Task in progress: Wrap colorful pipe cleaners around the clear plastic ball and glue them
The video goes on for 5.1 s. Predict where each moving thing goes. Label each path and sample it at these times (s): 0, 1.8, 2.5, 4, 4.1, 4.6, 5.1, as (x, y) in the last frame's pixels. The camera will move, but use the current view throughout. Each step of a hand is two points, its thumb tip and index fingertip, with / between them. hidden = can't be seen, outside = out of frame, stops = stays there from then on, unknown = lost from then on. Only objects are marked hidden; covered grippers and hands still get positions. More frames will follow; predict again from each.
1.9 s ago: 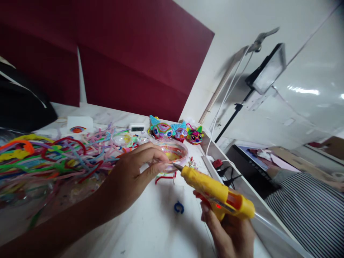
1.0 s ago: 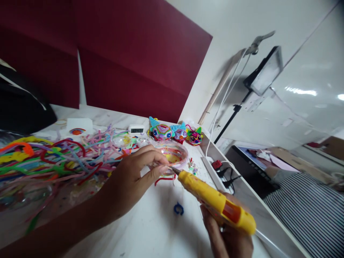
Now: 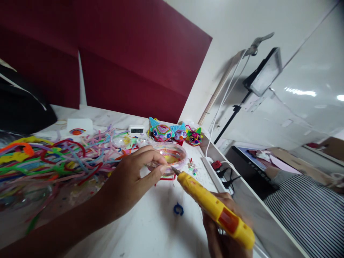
yellow hot glue gun: (212, 206) (207, 208) (175, 227) (163, 243) stops
clear plastic ball wrapped in colorful pipe cleaners: (168, 158) (165, 163) (160, 156) (163, 166) (163, 167) stops
left hand: (164, 165)/(165, 169) (161, 168)/(160, 171) (156, 156)/(155, 158) (158, 165)/(155, 166) (158, 165)/(156, 166) (164, 168)/(157, 170) (164, 167)/(158, 169)
right hand: (210, 202)/(206, 209) (200, 207)/(203, 212) (183, 257)/(172, 223) (173, 176)/(174, 157) (170, 174)/(168, 158) (169, 171)/(168, 162) (168, 171)/(172, 161)

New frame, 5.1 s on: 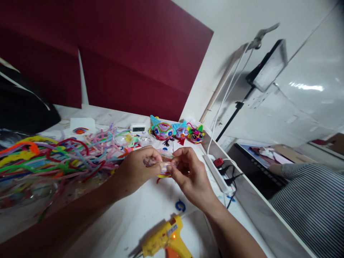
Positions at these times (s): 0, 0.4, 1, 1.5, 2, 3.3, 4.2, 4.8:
left hand: (165, 164)/(160, 166) (163, 163)/(161, 166) (162, 164)/(161, 166) (162, 164)/(164, 168) (163, 164)/(163, 169) (164, 167)/(166, 176) stops
right hand: (170, 168)/(174, 158) (170, 167)/(175, 157) (170, 167)/(175, 156) (170, 167)/(175, 157) (170, 168)/(175, 158) (170, 172)/(168, 174) stops

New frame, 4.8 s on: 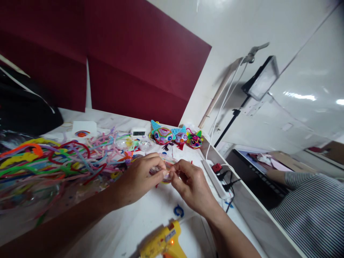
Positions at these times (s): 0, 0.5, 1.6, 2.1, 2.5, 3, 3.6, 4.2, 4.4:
left hand: (166, 171)/(164, 177) (164, 166)/(164, 175) (162, 163)/(164, 171) (162, 161)/(167, 168) (166, 173)/(164, 178) (165, 172)/(161, 177) (165, 171)/(162, 175) stops
right hand: (171, 174)/(170, 178) (174, 172)/(173, 176) (176, 169)/(177, 174) (175, 171)/(177, 175) (171, 174)/(170, 178) (171, 173)/(167, 170) (173, 173)/(169, 164) stops

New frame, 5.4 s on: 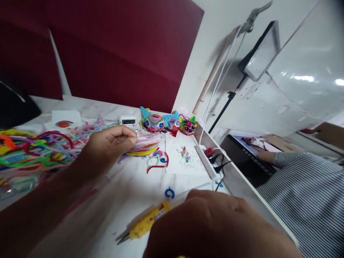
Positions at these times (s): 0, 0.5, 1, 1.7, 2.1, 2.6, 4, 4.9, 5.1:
clear plastic ball wrapped in colorful pipe cleaners: (141, 145) (138, 141) (138, 143) (150, 153) (151, 157) (151, 157) (147, 149) (139, 141) (137, 139)
red pipe cleaner: (157, 167) (157, 167) (153, 168) (168, 147) (164, 148) (164, 149) (155, 151) (157, 147) (155, 147)
left hand: (137, 139)/(136, 142) (133, 136)/(131, 139) (136, 138)/(135, 142) (150, 147)/(149, 152) (151, 151)/(151, 158) (151, 149)/(152, 156) (149, 146)/(146, 144) (142, 137)/(138, 136) (140, 133)/(136, 132)

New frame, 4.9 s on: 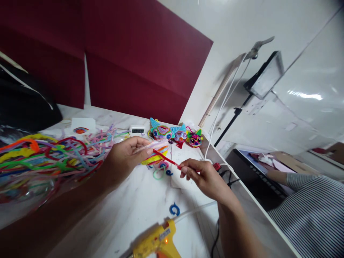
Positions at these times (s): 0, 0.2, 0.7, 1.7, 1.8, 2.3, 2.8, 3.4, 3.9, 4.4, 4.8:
clear plastic ball wrapped in colorful pipe cleaners: (153, 153) (151, 151) (148, 148) (147, 146) (146, 145) (144, 143) (149, 150) (160, 163) (164, 170) (164, 174) (164, 174)
red pipe cleaner: (168, 160) (166, 159) (166, 152) (167, 152) (167, 151) (169, 149) (168, 161) (171, 190) (190, 169) (190, 170) (188, 167)
left hand: (157, 150)/(152, 148) (155, 146)/(150, 145) (152, 143)/(147, 141) (151, 143)/(146, 142) (150, 142)/(145, 141) (147, 140)/(143, 139) (152, 149)/(149, 147) (161, 164)/(161, 163) (166, 166)/(165, 166) (166, 169)/(164, 169) (166, 169)/(164, 169)
right hand: (182, 168)/(180, 176) (183, 171)/(181, 176) (184, 162)/(180, 158) (184, 161)/(180, 162) (186, 160)/(182, 161) (195, 159)/(190, 162) (192, 164)/(187, 164) (166, 170)/(166, 177) (180, 165)/(180, 170) (177, 168)/(176, 170) (176, 170)/(174, 172)

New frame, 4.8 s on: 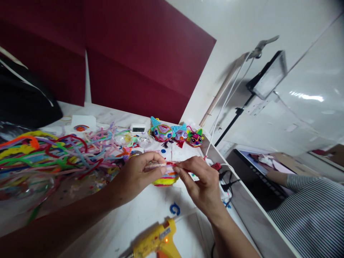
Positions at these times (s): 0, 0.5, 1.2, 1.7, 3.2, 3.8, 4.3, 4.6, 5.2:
clear plastic ball wrapped in colorful pipe cleaners: (165, 173) (163, 175) (162, 174) (162, 173) (162, 179) (162, 179) (162, 183) stops
red pipe cleaner: (189, 166) (187, 165) (191, 165) (186, 168) (168, 173) stops
left hand: (168, 168)/(165, 169) (167, 165)/(164, 172) (164, 165)/(160, 171) (160, 167)/(159, 172) (162, 166)/(159, 177) (161, 174)/(162, 179) (163, 168)/(164, 179) (162, 171)/(165, 176) (166, 173)/(165, 178)
right hand: (178, 169)/(176, 171) (177, 171)/(173, 172) (176, 172)/(173, 174) (173, 172)/(172, 174) (170, 176)/(171, 180) (167, 177)/(170, 181) (170, 177)/(172, 180) (173, 175)/(171, 173) (169, 175)/(174, 173)

